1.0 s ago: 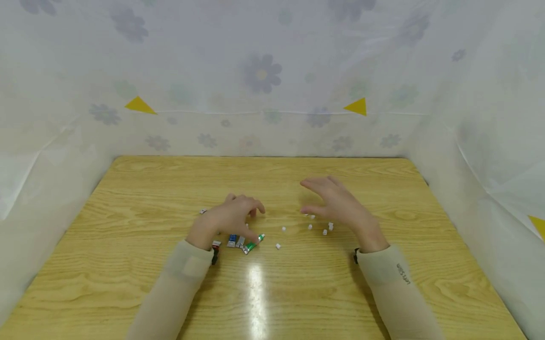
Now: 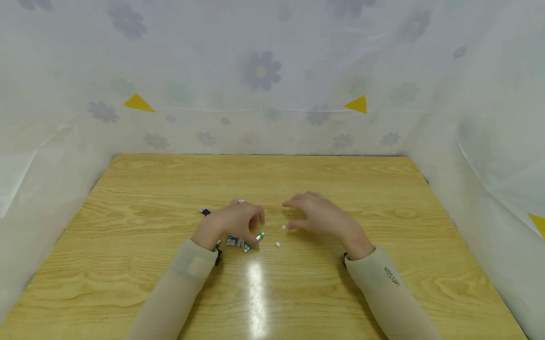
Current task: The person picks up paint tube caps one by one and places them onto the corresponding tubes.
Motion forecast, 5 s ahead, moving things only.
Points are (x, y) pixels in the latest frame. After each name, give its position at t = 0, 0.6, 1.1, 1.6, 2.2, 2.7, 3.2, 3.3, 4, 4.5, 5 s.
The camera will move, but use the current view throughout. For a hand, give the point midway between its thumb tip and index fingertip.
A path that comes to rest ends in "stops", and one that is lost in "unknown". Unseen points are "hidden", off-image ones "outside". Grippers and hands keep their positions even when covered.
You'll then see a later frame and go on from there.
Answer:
green paint tube: (255, 241) (256, 241) (257, 236) (258, 234) (258, 225) (256, 219) (255, 216) (255, 216) (257, 214) (258, 211) (259, 209)
small white cap: (284, 228) (284, 228) (283, 227) (286, 230) (290, 222) (290, 218) (289, 215) (289, 214) (287, 209) stops
left hand: (264, 236) (263, 237) (262, 235) (261, 233) (261, 227) (260, 221) (260, 220) (260, 220) (263, 216) stops
right hand: (287, 217) (285, 225) (284, 231) (288, 231) (292, 222) (292, 218) (292, 216) (291, 215) (289, 211) stops

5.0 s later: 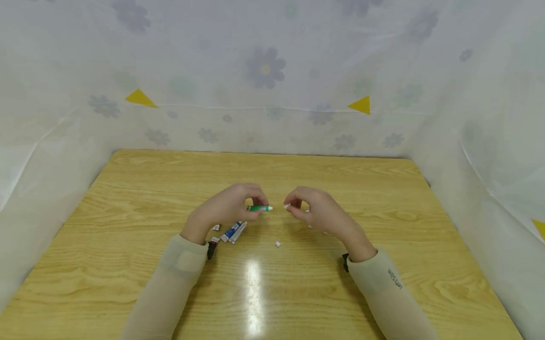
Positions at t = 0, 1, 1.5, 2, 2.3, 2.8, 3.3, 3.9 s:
green paint tube: (260, 208) (262, 201) (265, 200) (265, 200) (265, 200) (266, 200) (268, 198) (269, 196)
left hand: (267, 213) (269, 205) (272, 204) (273, 204) stops

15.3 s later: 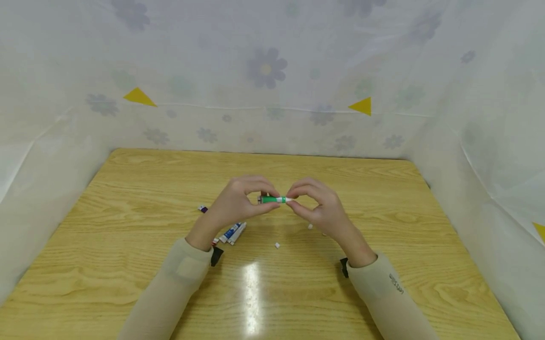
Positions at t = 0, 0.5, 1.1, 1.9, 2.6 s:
green paint tube: (273, 199) (274, 199) (275, 197) (273, 193) (256, 185)
small white cap: (290, 200) (289, 199) (290, 196) (287, 194) (270, 185)
left hand: (281, 205) (281, 203) (281, 202) (273, 196) (258, 188)

